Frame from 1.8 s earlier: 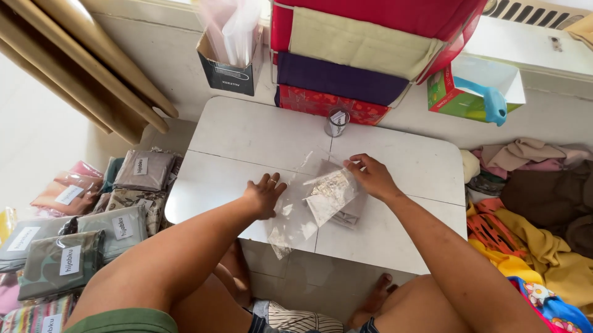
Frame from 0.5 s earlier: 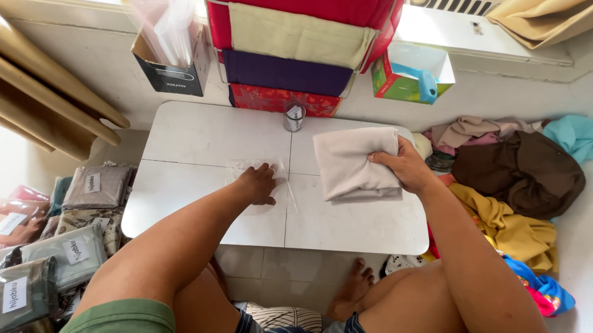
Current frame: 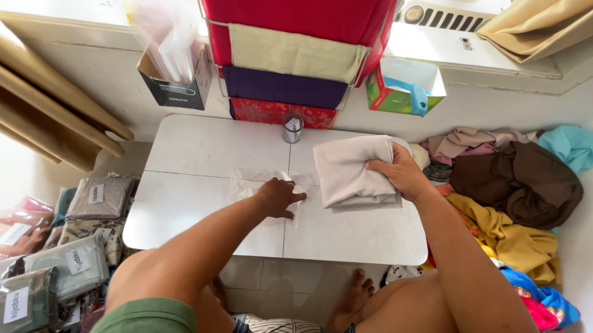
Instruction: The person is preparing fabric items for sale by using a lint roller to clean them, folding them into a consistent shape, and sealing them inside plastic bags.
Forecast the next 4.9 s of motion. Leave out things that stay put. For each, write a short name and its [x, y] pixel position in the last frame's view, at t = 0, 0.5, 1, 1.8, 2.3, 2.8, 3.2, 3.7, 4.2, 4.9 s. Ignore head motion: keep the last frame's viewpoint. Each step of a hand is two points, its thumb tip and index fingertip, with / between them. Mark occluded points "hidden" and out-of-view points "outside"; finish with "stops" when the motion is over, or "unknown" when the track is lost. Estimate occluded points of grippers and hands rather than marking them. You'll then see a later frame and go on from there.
folded light beige cloth: [356, 172] [374, 163] [365, 168] [354, 188] [344, 185] [320, 191] [347, 189] [339, 199] [322, 200] [337, 197]
clear plastic bag: [267, 192] [296, 205] [277, 196] [276, 197] [270, 200] [269, 199] [276, 208] [271, 203] stops
left hand: [293, 216]/[304, 191] [302, 209]/[307, 195] [310, 209]/[317, 196] [318, 204]/[322, 189] [301, 189]/[309, 176] [308, 191]/[314, 183] [304, 178]/[327, 182] [323, 204]/[322, 186] [320, 199]/[325, 186] [324, 207]/[326, 178]
right hand: [369, 168]/[370, 152] [385, 159]/[390, 143] [381, 166]/[384, 149] [373, 183]/[371, 168] [359, 182]/[361, 170] [341, 183]/[340, 174] [364, 181]/[365, 173] [355, 201]/[354, 187] [322, 232]/[335, 189] [339, 203]/[337, 182]

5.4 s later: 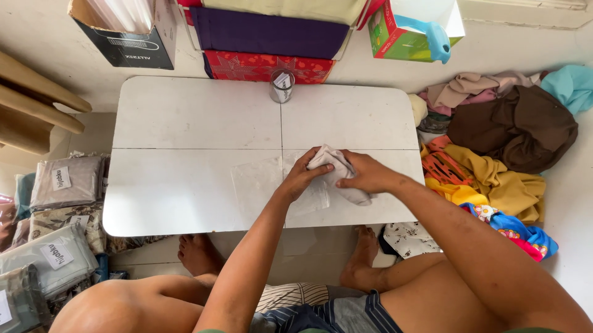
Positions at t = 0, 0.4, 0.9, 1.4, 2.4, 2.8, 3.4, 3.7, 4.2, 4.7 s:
folded light beige cloth: [339, 172] [334, 195] [344, 196] [344, 191] [352, 180] [346, 178] [348, 157] [337, 156] [317, 159] [314, 154]
clear plastic bag: [275, 185] [275, 185] [271, 178] [275, 174] [284, 175] [288, 172] [288, 138] [295, 149] [287, 155] [276, 137]
left hand: [332, 169]/[330, 151] [296, 143]/[318, 143] [305, 165]/[312, 157] [307, 174]/[307, 172] [315, 155]/[317, 156] [323, 161]/[325, 160] [277, 157]/[256, 153] [283, 157]/[315, 134] [265, 155]/[304, 135] [262, 144]/[310, 126]
right hand: [340, 186]/[335, 156] [345, 200]/[326, 183] [352, 205]/[339, 188] [354, 199]/[342, 182] [346, 183]/[350, 164] [340, 187]/[343, 147] [349, 166]/[348, 133] [338, 173]/[354, 107] [332, 191]/[323, 144] [320, 191]/[324, 152]

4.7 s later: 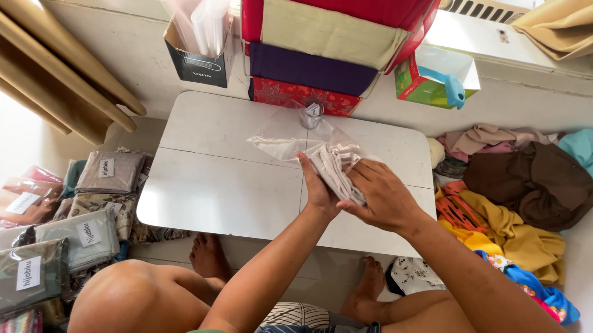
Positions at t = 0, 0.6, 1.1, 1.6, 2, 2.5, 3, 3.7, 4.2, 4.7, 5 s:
folded light beige cloth: [335, 172] [342, 180] [350, 176] [342, 181] [340, 189] [342, 184] [332, 177] [337, 151] [373, 143] [339, 160] [337, 149]
clear plastic bag: [309, 148] [316, 152] [323, 149] [320, 154] [322, 158] [325, 157] [324, 158] [332, 142] [374, 154] [343, 174] [339, 151]
left hand: [291, 159]/[333, 150] [309, 144]/[346, 157] [335, 141]/[313, 145] [321, 141]/[318, 158] [314, 139]/[325, 158] [316, 140]/[327, 158] [293, 150]/[330, 145] [304, 135]/[339, 134] [373, 158]/[369, 86] [337, 142]/[337, 138] [327, 144]/[318, 141]
right hand: [338, 203]/[344, 171] [339, 218]/[340, 168] [366, 194]/[350, 171] [334, 217]/[344, 166] [328, 231]/[333, 198] [356, 216]/[346, 197] [347, 214]/[336, 174] [338, 196]/[344, 156] [407, 161]/[410, 124] [386, 149]/[388, 140] [379, 152]/[381, 145]

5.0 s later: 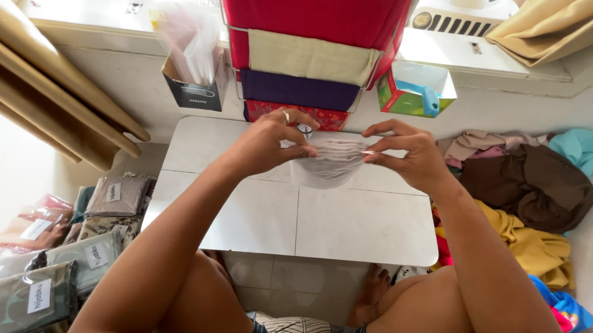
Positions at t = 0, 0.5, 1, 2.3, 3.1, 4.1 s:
folded light beige cloth: [328, 161] [299, 183] [289, 216] [283, 208] stops
clear plastic bag: [328, 162] [305, 173] [278, 194] [294, 199] stops
left hand: [314, 155]/[306, 153] [314, 157]/[298, 157] [254, 123]/[230, 117] [265, 203]/[267, 191] [276, 209]/[276, 198] [264, 196]/[262, 183]
right hand: [364, 160]/[365, 154] [337, 199]/[345, 129] [300, 214]/[291, 190] [316, 220]/[322, 226] [299, 128]/[293, 127] [345, 186]/[344, 181]

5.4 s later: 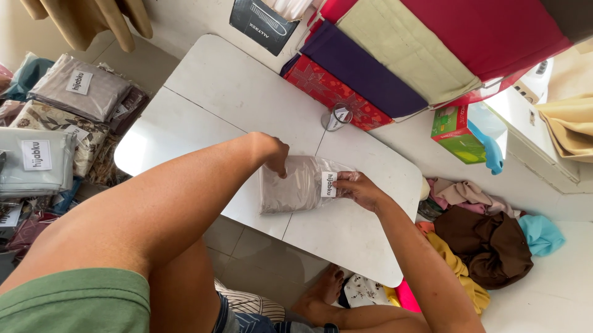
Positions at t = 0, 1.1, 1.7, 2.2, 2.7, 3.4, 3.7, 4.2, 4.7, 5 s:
folded light beige cloth: [290, 185] [287, 182] [295, 177] [299, 179] [294, 180] [362, 171] [368, 193] [346, 179] stops
clear plastic bag: [304, 184] [302, 183] [308, 179] [308, 180] [306, 181] [386, 162] [387, 185] [355, 174] [358, 171] [355, 169]
white hijabku label: [329, 184] [319, 185] [316, 183] [312, 185] [302, 184] [359, 182] [366, 205] [341, 190] stops
left hand: [282, 177]/[277, 157] [270, 164]/[276, 156] [280, 161]/[287, 151] [286, 161]/[293, 152] [289, 173]/[296, 157] [338, 179]/[350, 158] [365, 192]/[379, 165] [338, 162]/[341, 156] [344, 153]/[343, 153] [341, 157]/[342, 149]
right hand: [334, 184]/[331, 179] [324, 194]/[322, 184] [320, 188]/[321, 182] [315, 187]/[316, 185] [319, 195]/[316, 180] [428, 207]/[460, 160] [401, 194]/[403, 178] [379, 188]/[376, 179] [389, 172]/[382, 168] [369, 183]/[370, 172]

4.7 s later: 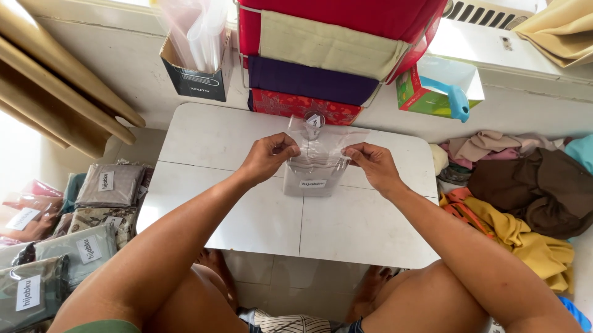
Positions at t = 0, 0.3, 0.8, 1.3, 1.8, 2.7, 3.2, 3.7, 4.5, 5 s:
folded light beige cloth: [313, 176] [310, 175] [308, 176] [307, 178] [307, 177] [299, 197] [297, 197] [296, 197] [312, 154] hidden
clear plastic bag: [318, 161] [313, 161] [313, 160] [309, 165] [307, 176] [299, 196] [297, 196] [296, 196] [311, 153] hidden
white hijabku label: [312, 183] [310, 184] [307, 184] [304, 186] [306, 183] [303, 192] [300, 194] [298, 195] hidden hidden
left hand: [296, 150]/[298, 151] [295, 155]/[296, 148] [291, 156]/[294, 158] [288, 159]/[289, 139] [290, 178]/[283, 165] [302, 219]/[297, 178] [301, 221]/[296, 180] unknown
right hand: [348, 150]/[343, 150] [335, 168]/[333, 158] [342, 157]/[335, 158] [335, 163]/[336, 146] [328, 179]/[327, 165] [309, 231]/[305, 171] [308, 233]/[303, 173] [306, 235]/[302, 175] [320, 158]/[317, 128] unknown

